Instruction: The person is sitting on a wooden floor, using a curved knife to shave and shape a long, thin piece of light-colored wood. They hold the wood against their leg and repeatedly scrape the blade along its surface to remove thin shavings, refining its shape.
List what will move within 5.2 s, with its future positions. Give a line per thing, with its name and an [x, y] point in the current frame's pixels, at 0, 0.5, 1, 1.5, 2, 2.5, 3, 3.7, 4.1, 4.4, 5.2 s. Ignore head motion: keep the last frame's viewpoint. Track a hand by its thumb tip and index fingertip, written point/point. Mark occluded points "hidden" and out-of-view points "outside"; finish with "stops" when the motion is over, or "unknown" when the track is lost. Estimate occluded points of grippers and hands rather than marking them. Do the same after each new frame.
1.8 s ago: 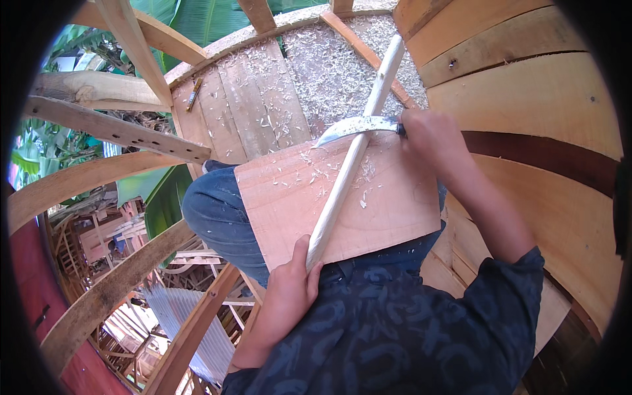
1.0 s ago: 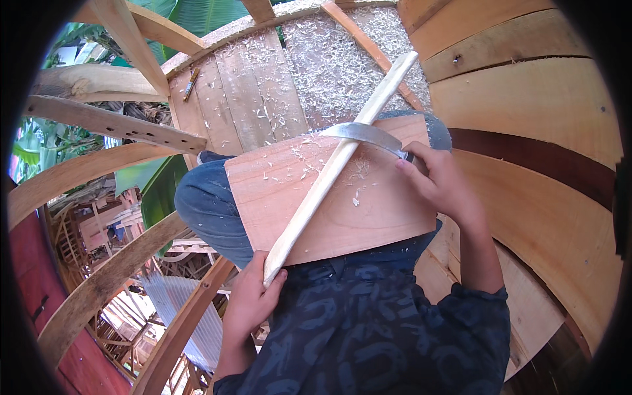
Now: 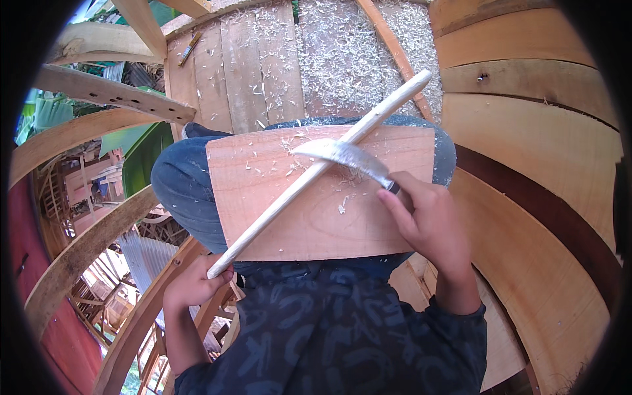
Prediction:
long pale wooden slat: [316, 170] [315, 172] [323, 171] [320, 172] [325, 180] [337, 181] [338, 183] [342, 185] [342, 184] [341, 184] [348, 175]
curved knife: [362, 163] [351, 169] [402, 130] [432, 111] [357, 166] [459, 127] [389, 169] [378, 188] [478, 159] [372, 192] [444, 154]
left hand: [230, 278]/[228, 277] [231, 276]/[229, 276] [233, 274]/[234, 272] [233, 273]/[233, 271] [234, 275]/[235, 271] [235, 278]/[231, 268] [237, 279]/[231, 267] [241, 280]/[233, 268] [241, 279]/[233, 267] stops
right hand: [393, 184]/[401, 173] [376, 191]/[390, 185] [405, 168]/[415, 168] [412, 158]/[423, 159] [391, 178]/[401, 179] [445, 163]/[449, 168] [407, 193]/[416, 194] [392, 214]/[407, 218] [459, 192]/[465, 204] [391, 218]/[404, 223] [435, 192]/[448, 208]

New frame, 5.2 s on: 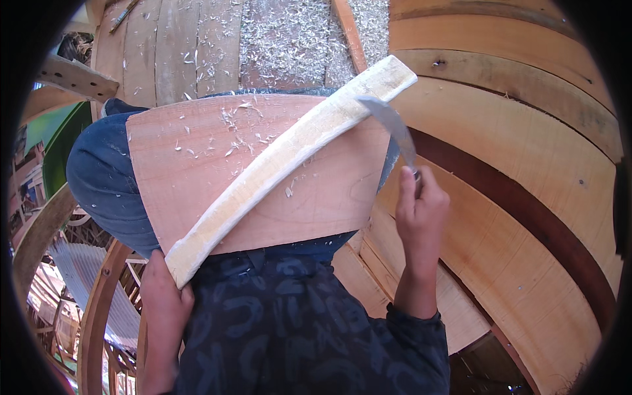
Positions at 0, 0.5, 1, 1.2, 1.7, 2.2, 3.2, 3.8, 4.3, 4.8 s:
long pale wooden slat: [286, 153] [286, 159] [286, 165] [286, 163] [285, 161] [285, 158] [285, 164] [285, 169] [282, 167] [280, 167]
curved knife: [400, 133] [389, 141] [355, 153] [425, 135] [430, 124] [439, 119] [444, 135] [452, 132] [434, 121] [297, 198]
right hand: [390, 172]/[401, 187] [390, 177]/[402, 193] [378, 178]/[392, 194] [411, 172]/[419, 189] [415, 162]/[418, 181] [424, 152]/[426, 173] [426, 158]/[428, 185] [437, 152]/[437, 184] [421, 149]/[424, 179] [300, 215]/[337, 226]

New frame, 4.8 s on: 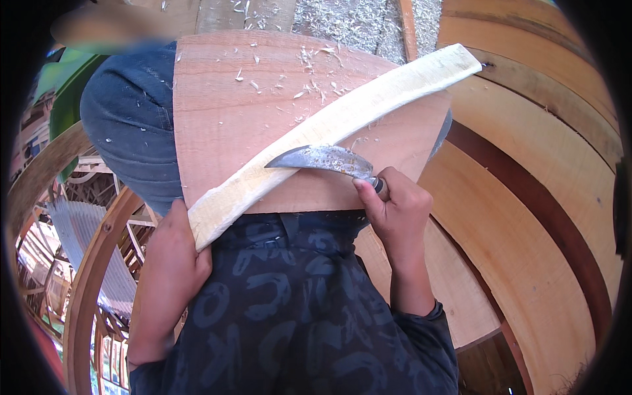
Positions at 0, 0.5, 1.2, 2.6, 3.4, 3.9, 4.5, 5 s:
curved knife: [345, 163] [437, 125] [430, 118] [364, 145] [462, 113] [364, 152] [351, 156] [384, 131]
right hand: [347, 181]/[381, 199] [426, 156]/[434, 184] [424, 146]/[435, 172] [377, 156]/[404, 177] [447, 147]/[454, 175] [373, 170]/[405, 189] [361, 173]/[396, 188] [384, 160]/[407, 185]

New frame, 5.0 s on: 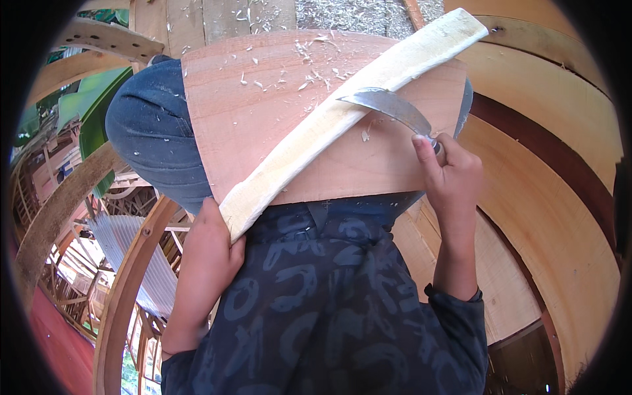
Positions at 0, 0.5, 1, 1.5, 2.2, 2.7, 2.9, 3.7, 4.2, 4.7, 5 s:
long pale wooden slat: [341, 112] [343, 96] [331, 91] [319, 80] [318, 89] [335, 98] [339, 100] stops
curved knife: [403, 112] [393, 117] [402, 111] [347, 147] [379, 104] [390, 105] [396, 106] [395, 117] [378, 124] [383, 130] [379, 126]
right hand: [406, 140]/[435, 165] [412, 137]/[439, 162] [406, 134]/[432, 157] [374, 151]/[404, 166] [386, 168]/[389, 154] [390, 175]/[387, 154] [400, 169]/[399, 146] [412, 164]/[407, 142] [410, 160]/[407, 136] [420, 159]/[413, 134] [419, 158]/[411, 135]

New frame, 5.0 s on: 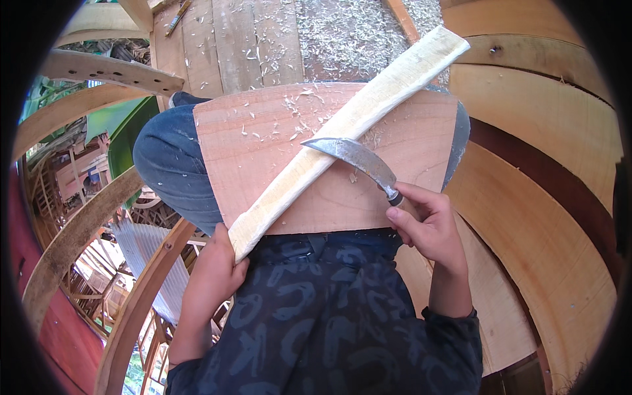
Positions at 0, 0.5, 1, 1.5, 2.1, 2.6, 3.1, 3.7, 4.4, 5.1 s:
long pale wooden slat: [341, 133] [340, 134] [341, 136] [340, 135] [334, 130] [335, 129] [332, 127] [325, 127] [321, 124] [320, 121]
curved knife: [369, 164] [381, 158] [395, 153] [397, 149] [388, 138] [439, 115] [439, 109] [392, 126] [375, 132] [349, 150]
left hand: [241, 260]/[229, 235] [241, 260]/[227, 237] [241, 259]/[228, 237] [241, 260]/[228, 237] [242, 259]/[228, 237] [243, 258]/[228, 238] [243, 259]/[227, 240] [233, 260]/[230, 224] [223, 257]/[234, 214] [226, 257]/[235, 218]
right hand: [407, 194]/[402, 171] [403, 206]/[401, 178] [419, 191]/[422, 166] [402, 206]/[405, 179] [401, 193]/[403, 166] [425, 178]/[429, 154] [426, 174]/[429, 151] [400, 185]/[406, 158] [394, 183]/[396, 158] [384, 185]/[388, 158]

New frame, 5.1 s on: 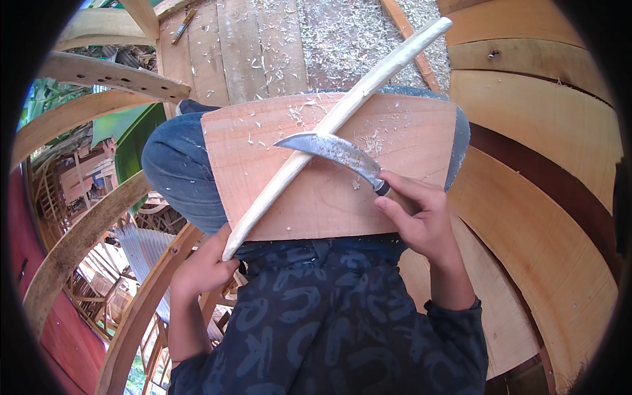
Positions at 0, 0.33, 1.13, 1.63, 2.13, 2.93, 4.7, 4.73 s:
long pale wooden slat: [324, 129] [325, 130] [327, 130] [326, 131] [329, 133] [345, 136] [351, 140] [350, 140]
curved knife: [352, 157] [394, 115] [373, 141] [364, 146] [357, 152] [496, 101] [487, 96] [460, 105]
right hand: [386, 191]/[389, 164] [394, 181]/[400, 156] [406, 176]/[408, 151] [407, 174]/[407, 148] [408, 169]/[411, 142] [477, 148]/[469, 138] [477, 142]/[481, 140] [458, 153]/[463, 147]

